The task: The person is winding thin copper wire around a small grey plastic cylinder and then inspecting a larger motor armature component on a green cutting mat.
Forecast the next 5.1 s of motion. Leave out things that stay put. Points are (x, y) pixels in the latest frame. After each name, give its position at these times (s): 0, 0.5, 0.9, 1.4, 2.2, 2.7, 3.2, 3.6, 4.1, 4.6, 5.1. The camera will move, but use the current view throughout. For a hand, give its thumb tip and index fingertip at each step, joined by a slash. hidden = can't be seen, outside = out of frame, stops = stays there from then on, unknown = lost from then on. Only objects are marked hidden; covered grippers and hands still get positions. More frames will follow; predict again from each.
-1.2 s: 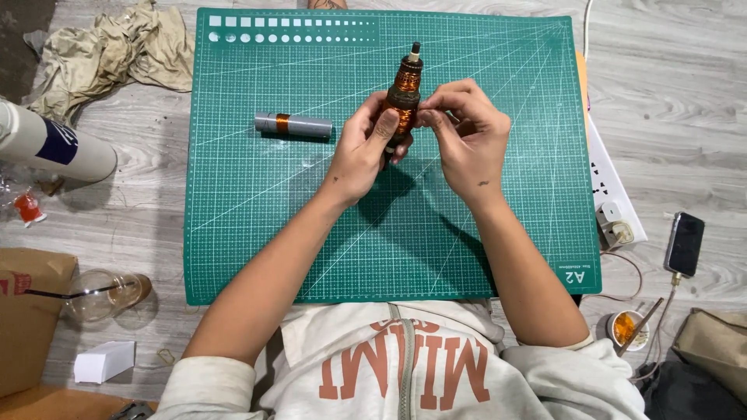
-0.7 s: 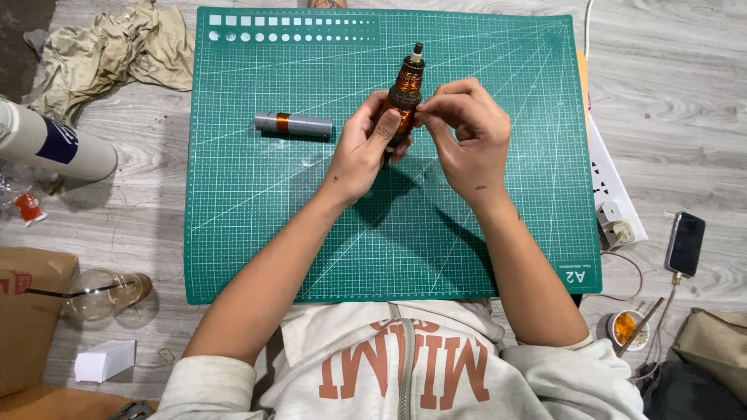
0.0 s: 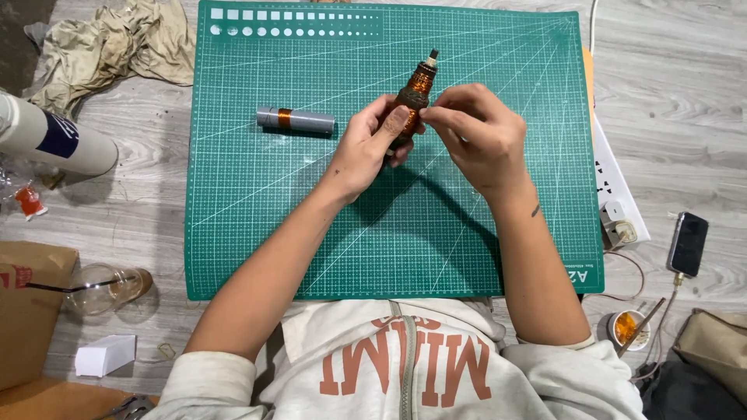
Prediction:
copper-wound motor armature: (412, 102) (404, 96) (398, 93) (399, 93) stops
left hand: (403, 105)/(421, 108) (394, 103)/(413, 99) (387, 99)/(404, 96) (389, 101)/(405, 97) (398, 107)/(409, 100) (397, 107)/(410, 98) (400, 107)/(409, 97) (404, 106)/(409, 91) (404, 110)/(407, 92) stops
right hand: (438, 100)/(427, 113) (432, 110)/(433, 110) (436, 113)/(438, 119) (434, 109)/(430, 110) (425, 107)/(425, 106) (425, 105)/(424, 109) (421, 107)/(421, 108) (421, 110)/(421, 115) (416, 108)/(427, 97) (419, 105)/(418, 98) (419, 105)/(423, 93)

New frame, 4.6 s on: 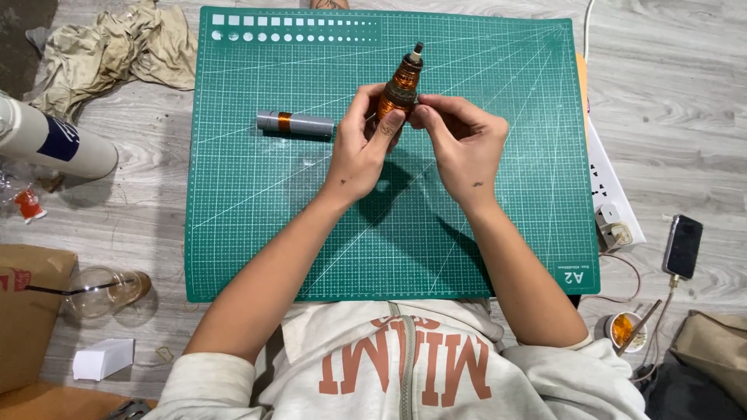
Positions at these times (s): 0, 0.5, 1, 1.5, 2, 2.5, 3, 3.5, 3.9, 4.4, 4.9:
copper-wound motor armature: (399, 97) (404, 97) (405, 101) (406, 105) (411, 114) (393, 99) (395, 101) (385, 93) (393, 99) (416, 140) (418, 147)
left hand: (402, 107)/(403, 93) (407, 108)/(402, 91) (410, 111)/(402, 93) (407, 114)/(410, 114) (410, 117)/(418, 126) (396, 110)/(403, 113) (395, 114)/(399, 113) (392, 102)/(396, 112) (404, 116)/(398, 114) (416, 160)/(416, 127) (414, 162)/(423, 132)
right hand: (418, 107)/(418, 100) (419, 106)/(422, 95) (418, 108)/(415, 108) (462, 84)/(459, 82) (476, 74)/(474, 69) (440, 97)/(445, 79) (435, 107)/(421, 117) (414, 141)/(403, 143) (648, 217)/(655, 188) (561, 295)/(578, 279) (571, 297)/(590, 280)

